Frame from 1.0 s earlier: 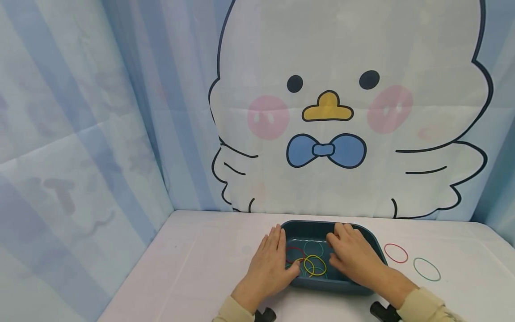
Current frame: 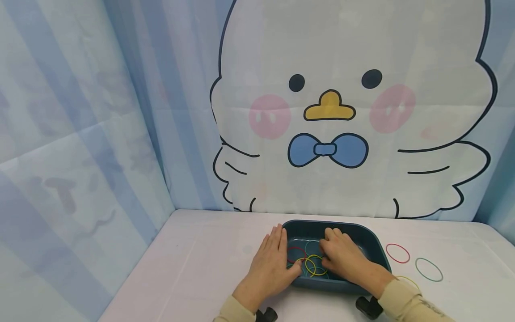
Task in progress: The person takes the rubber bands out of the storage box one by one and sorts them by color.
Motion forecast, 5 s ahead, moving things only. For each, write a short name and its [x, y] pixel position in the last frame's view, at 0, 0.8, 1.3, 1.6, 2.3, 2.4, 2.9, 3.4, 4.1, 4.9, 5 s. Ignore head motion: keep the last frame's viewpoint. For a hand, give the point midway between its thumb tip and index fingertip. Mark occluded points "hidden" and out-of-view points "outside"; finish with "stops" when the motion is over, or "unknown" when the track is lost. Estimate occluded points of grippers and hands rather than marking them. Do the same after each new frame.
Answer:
yellow rubber band: [316, 266] [316, 265] [318, 264] [322, 262] [336, 258] [338, 256] [347, 254] [362, 249] [389, 251] [410, 263] [411, 266]
right hand: [325, 255] [326, 259] [326, 252] [329, 249] [339, 244] [341, 243] [352, 239] [367, 238] [396, 243] [419, 252] [418, 255]

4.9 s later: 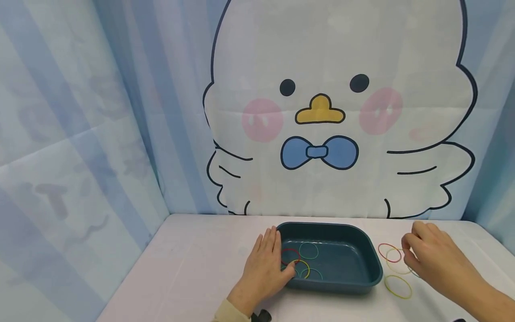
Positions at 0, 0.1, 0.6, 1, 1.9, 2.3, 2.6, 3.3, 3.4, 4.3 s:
yellow rubber band: [399, 261] [400, 263] [398, 280] [397, 283] stops
right hand: [408, 250] [407, 253] [405, 269] [402, 271] [395, 254] [377, 247] [357, 244] [329, 244] [329, 245] [320, 248]

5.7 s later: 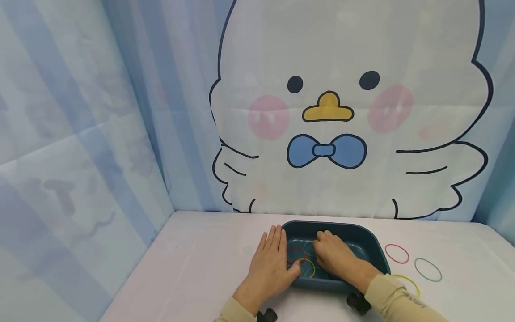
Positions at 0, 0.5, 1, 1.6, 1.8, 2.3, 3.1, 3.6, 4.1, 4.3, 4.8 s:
green rubber band: [313, 250] [314, 247] [322, 246] [341, 239] [346, 237] [365, 235] [399, 235] [419, 247] [430, 252] [429, 256] [426, 263]
right hand: [319, 251] [322, 251] [330, 247] [348, 239] [354, 239] [374, 234] [413, 237] [432, 246] [442, 255] [438, 260] [431, 265]

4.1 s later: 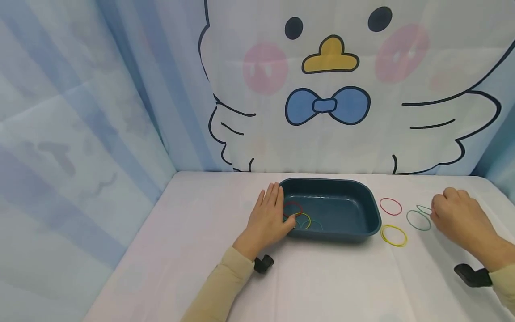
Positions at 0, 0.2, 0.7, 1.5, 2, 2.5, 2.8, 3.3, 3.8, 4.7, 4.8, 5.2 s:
green rubber band: [425, 210] [423, 214] [419, 220] [423, 223] stops
right hand: [436, 212] [431, 217] [423, 221] [406, 204] [381, 196] [355, 196] [345, 199] [331, 207] [325, 213] [319, 224] stops

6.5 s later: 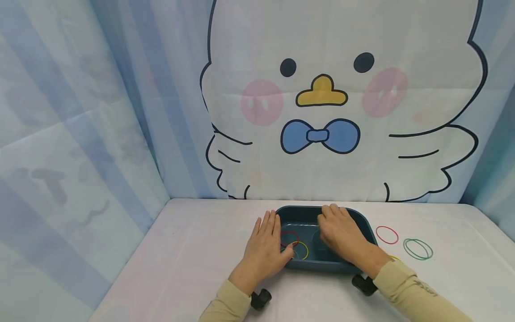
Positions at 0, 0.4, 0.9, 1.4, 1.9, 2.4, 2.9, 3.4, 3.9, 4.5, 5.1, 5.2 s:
green rubber band: [317, 236] [324, 232] [336, 230] [353, 227] [374, 226] [397, 232] [415, 243] [418, 248] stops
right hand: [325, 226] [332, 223] [341, 219] [357, 217] [381, 218] [404, 222] [422, 234] [427, 241] [426, 239] [407, 234] [362, 228] [358, 230]

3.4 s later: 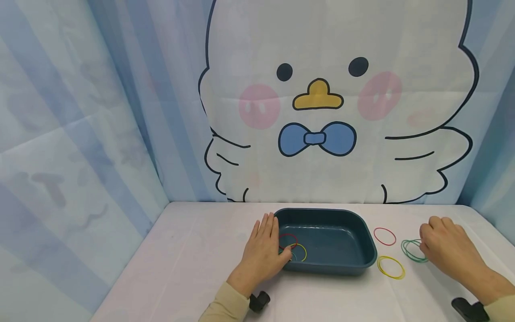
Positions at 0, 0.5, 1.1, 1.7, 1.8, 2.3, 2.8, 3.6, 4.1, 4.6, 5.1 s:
right hand: [424, 242] [423, 240] [404, 235] [359, 229] [356, 231] stops

